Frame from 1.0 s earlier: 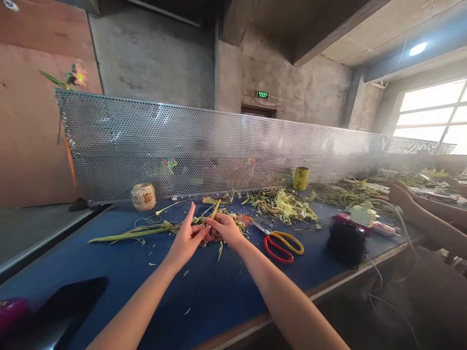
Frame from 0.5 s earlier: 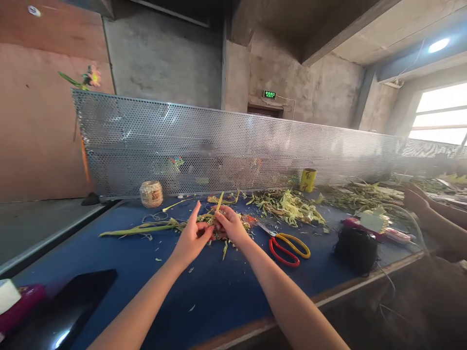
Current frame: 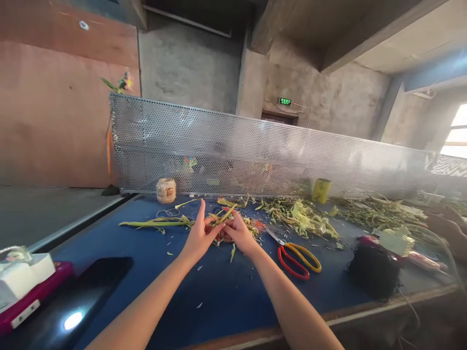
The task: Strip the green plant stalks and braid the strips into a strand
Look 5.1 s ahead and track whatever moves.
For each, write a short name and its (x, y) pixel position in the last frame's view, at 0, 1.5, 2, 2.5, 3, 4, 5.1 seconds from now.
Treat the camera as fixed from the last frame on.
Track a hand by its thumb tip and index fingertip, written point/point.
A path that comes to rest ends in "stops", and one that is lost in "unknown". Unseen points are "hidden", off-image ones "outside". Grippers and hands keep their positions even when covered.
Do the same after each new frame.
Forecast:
short green plant strip braid: (223, 219) (211, 221) (219, 223) (223, 224) (227, 225) (220, 228) (215, 230)
left hand: (223, 224)/(202, 200) (211, 215)/(202, 202) (216, 218)/(207, 203) (224, 226)/(216, 206) (227, 228)/(220, 210) (215, 219)/(193, 202) (210, 219)/(200, 198)
right hand: (219, 225)/(223, 210) (214, 235)/(222, 247) (218, 223)/(217, 224) (224, 218)/(217, 227) (226, 217)/(226, 230) (216, 230)/(215, 227) (208, 233)/(216, 242)

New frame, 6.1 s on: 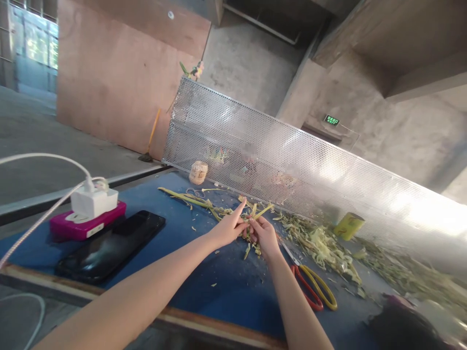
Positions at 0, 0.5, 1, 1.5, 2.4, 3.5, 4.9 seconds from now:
left hand: (248, 225)/(247, 198) (250, 230)/(246, 201) (246, 214)/(228, 199) (244, 218)/(231, 200) (248, 225)/(243, 198) (246, 229)/(245, 203) (249, 234)/(236, 204)
right hand: (250, 218)/(248, 220) (254, 216)/(250, 221) (248, 219)/(246, 216) (242, 222)/(245, 236) (248, 220)/(249, 214) (252, 218)/(255, 217) (245, 225)/(244, 225)

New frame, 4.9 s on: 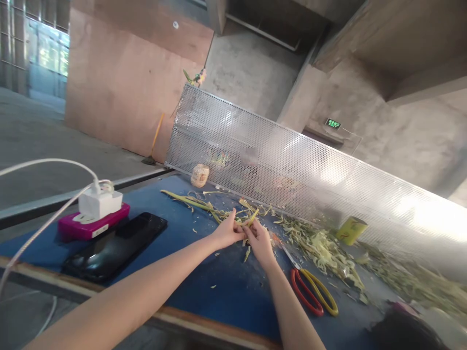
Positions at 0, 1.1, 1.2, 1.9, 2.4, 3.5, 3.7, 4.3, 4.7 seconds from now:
short green plant strip braid: (246, 224) (253, 221) (255, 221) (254, 223) (256, 223) (252, 219) (248, 220) stops
left hand: (249, 236)/(236, 207) (251, 222)/(252, 201) (251, 222)/(253, 201) (255, 231)/(244, 206) (255, 226)/(242, 199) (242, 217)/(234, 190) (245, 221)/(244, 198) (248, 223)/(237, 195) (246, 219)/(231, 198)
right hand: (245, 228)/(244, 228) (247, 228)/(246, 228) (246, 229)/(244, 229) (250, 221)/(250, 224) (253, 217)/(252, 222) (254, 220)/(252, 217) (254, 219)/(250, 216) (256, 218)/(252, 214) (249, 224)/(252, 213)

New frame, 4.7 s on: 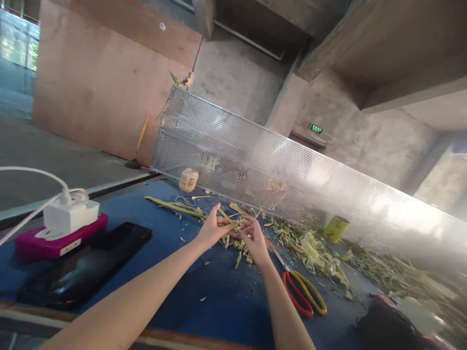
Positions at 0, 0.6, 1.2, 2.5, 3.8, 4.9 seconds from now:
left hand: (237, 225)/(221, 203) (233, 229)/(227, 203) (233, 234)/(234, 206) (239, 227)/(220, 195) (231, 220)/(217, 198) (236, 234)/(235, 209)
right hand: (240, 230)/(243, 218) (237, 234)/(236, 221) (237, 232)/(237, 232) (246, 224)/(246, 234) (238, 229)/(233, 229) (240, 228)/(238, 229)

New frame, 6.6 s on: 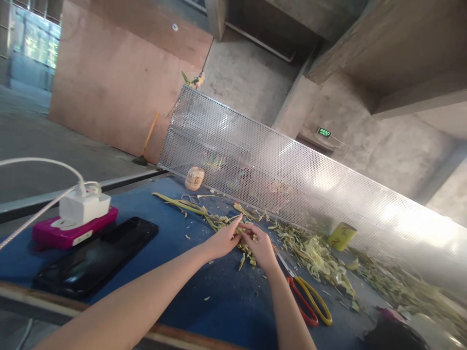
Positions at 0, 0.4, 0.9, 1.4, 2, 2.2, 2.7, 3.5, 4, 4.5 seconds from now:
left hand: (242, 235)/(244, 216) (242, 238)/(245, 215) (244, 241)/(247, 215) (241, 220)/(232, 204) (246, 232)/(242, 211) (244, 234)/(241, 211) (240, 226)/(235, 210) (244, 240)/(245, 218) (246, 231)/(243, 217) (245, 231)/(240, 215)
right hand: (244, 233)/(240, 226) (245, 231)/(242, 229) (249, 227)/(247, 224) (246, 228)/(243, 225) (245, 227)/(243, 243) (247, 225)/(242, 242) (249, 229)/(244, 225) (240, 235)/(243, 233) (242, 235)/(244, 224) (243, 233)/(244, 232)

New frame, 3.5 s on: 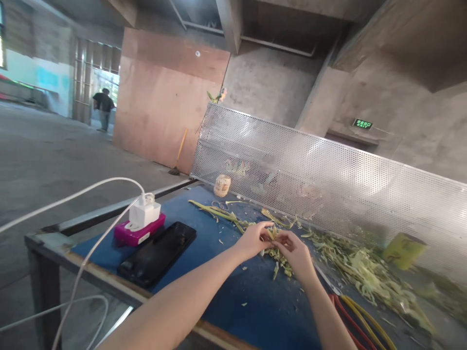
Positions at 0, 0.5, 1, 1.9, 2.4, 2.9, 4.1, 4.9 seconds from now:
short green plant strip braid: (271, 235) (276, 234) (274, 236) (275, 234) (274, 235) (275, 233) (278, 232) (280, 232)
left hand: (276, 246)/(276, 223) (278, 236)/(274, 222) (278, 237)/(270, 220) (273, 243)/(274, 224) (273, 245)/(275, 223) (271, 247)/(277, 220) (276, 234)/(271, 213) (278, 231)/(271, 216)
right hand: (273, 240)/(275, 239) (275, 241)/(275, 230) (276, 239)/(276, 238) (275, 237)/(279, 235) (273, 238)/(277, 236) (277, 236)/(277, 237) (282, 234)/(279, 237) (281, 232)/(281, 236)

